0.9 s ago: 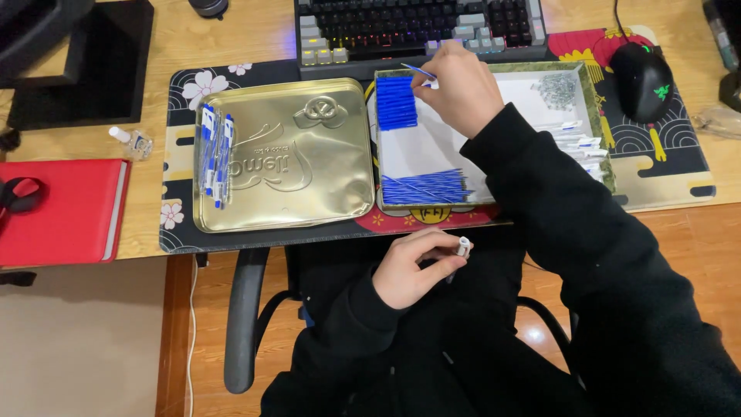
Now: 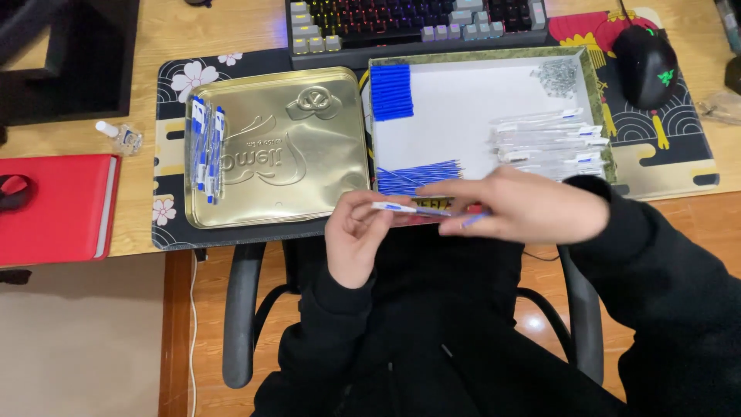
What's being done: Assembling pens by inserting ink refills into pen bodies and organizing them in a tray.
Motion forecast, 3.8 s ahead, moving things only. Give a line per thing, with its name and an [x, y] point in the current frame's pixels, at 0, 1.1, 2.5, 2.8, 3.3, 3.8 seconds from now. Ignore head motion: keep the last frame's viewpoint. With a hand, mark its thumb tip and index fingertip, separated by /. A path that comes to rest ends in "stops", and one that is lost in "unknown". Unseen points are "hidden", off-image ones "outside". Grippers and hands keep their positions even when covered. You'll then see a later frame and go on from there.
clear pen barrel with white clip: [415, 210] [493, 127] hidden hidden hidden hidden
thin blue ink refill: [431, 212] [444, 192] hidden hidden hidden hidden
short blue pen part: [474, 219] [539, 148] [585, 127] [577, 166] [629, 137] [654, 71]
left hand: [392, 213]/[387, 201] [425, 216]/[426, 201] [437, 194]/[420, 171] [433, 201]/[423, 173] [332, 167]/[325, 147] [274, 163]/[252, 147]
right hand: [447, 227]/[417, 190] [481, 160]/[474, 156] [571, 151]/[566, 138] [570, 190]/[565, 182] [600, 155]/[594, 144] [653, 68]/[666, 40]

